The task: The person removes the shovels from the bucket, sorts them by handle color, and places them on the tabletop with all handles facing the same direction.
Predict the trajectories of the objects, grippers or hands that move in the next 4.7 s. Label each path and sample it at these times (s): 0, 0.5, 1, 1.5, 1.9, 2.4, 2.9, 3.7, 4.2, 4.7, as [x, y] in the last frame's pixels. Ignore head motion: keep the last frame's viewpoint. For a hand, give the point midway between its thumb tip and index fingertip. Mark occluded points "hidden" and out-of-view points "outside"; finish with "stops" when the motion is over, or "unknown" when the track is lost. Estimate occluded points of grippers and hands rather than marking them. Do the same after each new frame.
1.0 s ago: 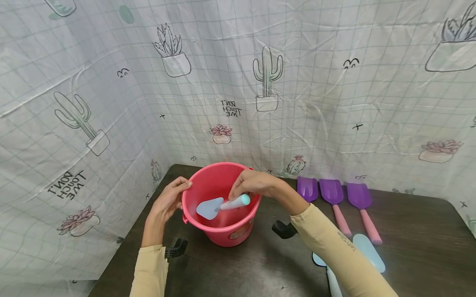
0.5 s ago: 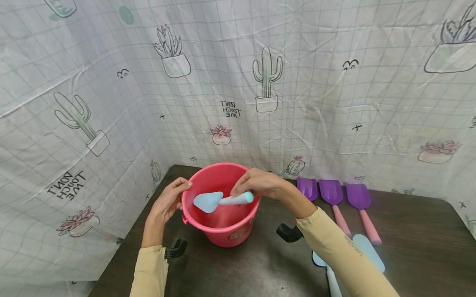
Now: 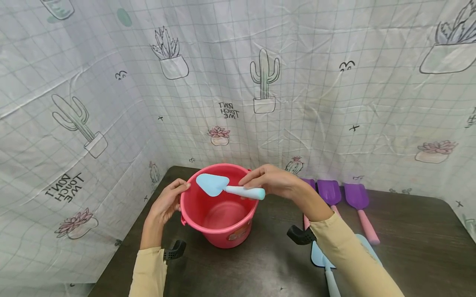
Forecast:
light blue toy shovel: [228, 189] [243, 177] [262, 170] [280, 167] [290, 172] [307, 179] [319, 184] [342, 193] [357, 203] hidden
right hand: [250, 184] [263, 182] [279, 181] [296, 178] [307, 184] [325, 192] [337, 195] [359, 206] [374, 215] unknown

